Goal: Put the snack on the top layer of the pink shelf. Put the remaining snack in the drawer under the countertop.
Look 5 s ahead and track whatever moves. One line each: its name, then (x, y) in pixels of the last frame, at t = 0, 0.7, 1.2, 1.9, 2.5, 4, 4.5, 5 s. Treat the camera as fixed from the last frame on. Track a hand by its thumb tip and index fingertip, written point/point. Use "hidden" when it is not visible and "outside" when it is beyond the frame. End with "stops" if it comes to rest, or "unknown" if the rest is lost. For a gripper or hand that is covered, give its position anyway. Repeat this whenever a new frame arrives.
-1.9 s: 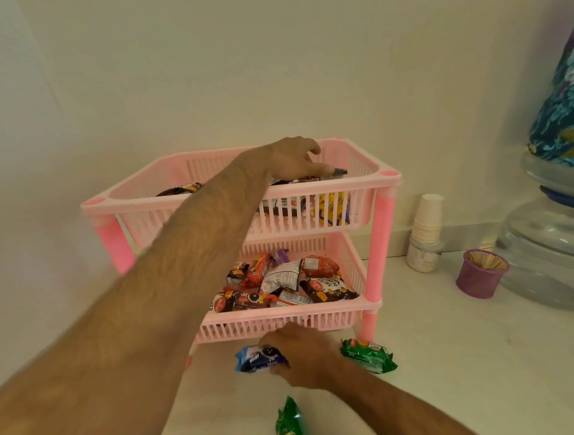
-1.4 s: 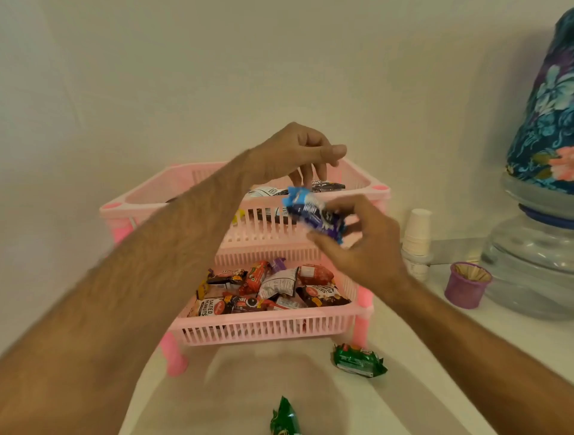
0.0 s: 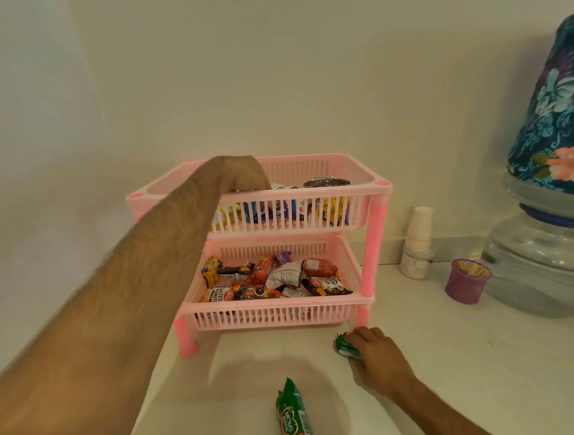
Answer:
short green snack packet: (352, 348) (361, 383) (391, 428) outside (449, 425) outside stops
long green snack packet: (292, 412) (292, 412) outside outside (385, 430) outside stops
left hand: (265, 199)/(267, 198) (321, 278)/(313, 276) outside/(308, 402) outside outside/(400, 404) outside outside outside
right hand: (352, 359)/(343, 337) (366, 396)/(348, 368) outside/(376, 393) outside/(392, 419) outside/(428, 401) outside outside outside

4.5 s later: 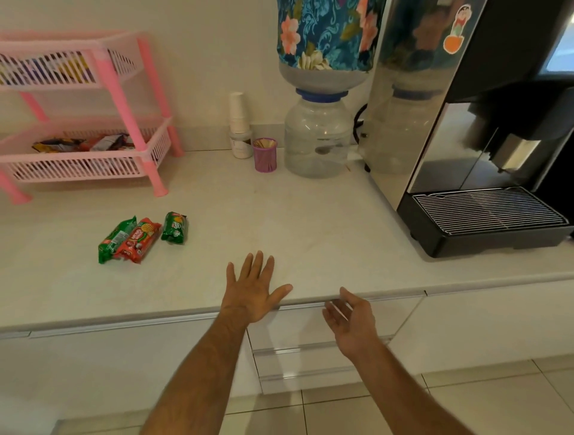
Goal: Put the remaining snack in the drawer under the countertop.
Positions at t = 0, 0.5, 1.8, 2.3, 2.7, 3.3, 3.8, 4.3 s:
short green snack packet: (175, 228) (175, 228) (175, 228) (169, 225) (184, 228) (294, 280) (331, 326) (336, 327)
long green snack packet: (117, 239) (117, 239) (117, 239) (119, 223) (138, 219) (215, 219) (210, 224) (210, 224)
red biscuit packet: (138, 239) (138, 239) (138, 239) (142, 226) (160, 227) (232, 231) (243, 234) (263, 247)
white drawer: (332, 323) (348, 328) (357, 358) stops
left hand: (288, 285)/(270, 256) (288, 284)/(270, 256) (245, 253)/(232, 239) (150, 224)/(132, 229) (171, 233)/(154, 225) (238, 242)/(225, 223) (247, 244)/(236, 230) (268, 256)/(260, 235)
right hand: (335, 291)/(335, 294) (336, 320)/(336, 333) (310, 347)/(318, 350) (174, 230)/(176, 213) (179, 240)/(180, 233) (293, 297)/(289, 291) (341, 336)/(330, 328) (352, 345)/(330, 320)

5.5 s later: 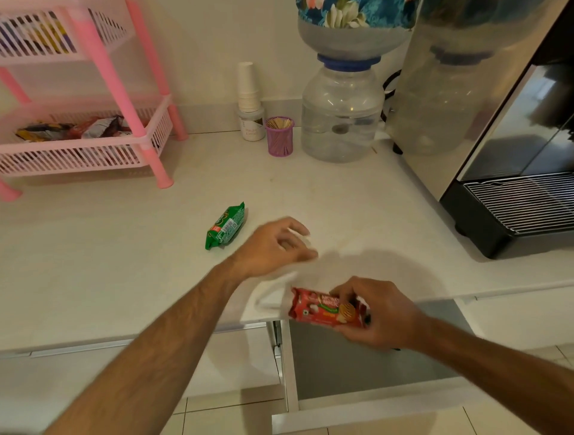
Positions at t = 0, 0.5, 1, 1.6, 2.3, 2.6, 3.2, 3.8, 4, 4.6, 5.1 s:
long green snack packet: (225, 226) (227, 221) (238, 224) (323, 259) (327, 342) (318, 342) (315, 341) (327, 359) (327, 359) hidden hidden
red biscuit packet: (327, 309) (335, 332) (331, 328) (349, 341) hidden hidden hidden hidden hidden hidden hidden
white drawer: (395, 377) (395, 377) (395, 377) (395, 377) (395, 377) (395, 377) (395, 377) (403, 384) (400, 378) (383, 337) (373, 336)
left hand: (319, 257)/(308, 239) (237, 230)/(215, 209) (247, 236)/(231, 217) (329, 264)/(321, 244) (291, 262)/(272, 235) (292, 262)/(272, 234) (293, 262)/(273, 233) (279, 269)/(264, 246) stops
right hand: (336, 334)/(338, 303) (331, 340)/(335, 332) (335, 342)/(331, 335) (323, 279)/(321, 239) (335, 358)/(330, 337) (314, 348)/(310, 331) (313, 346)/(312, 333) (316, 425)/(329, 342) (311, 413)/(327, 326) (307, 343)/(327, 307) (306, 319)/(330, 301)

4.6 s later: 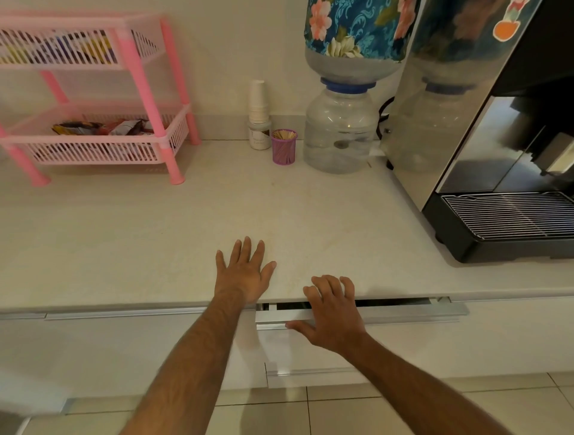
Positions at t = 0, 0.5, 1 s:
right hand: (290, 325)/(311, 297) (291, 305)/(314, 290) (291, 304)/(313, 290)

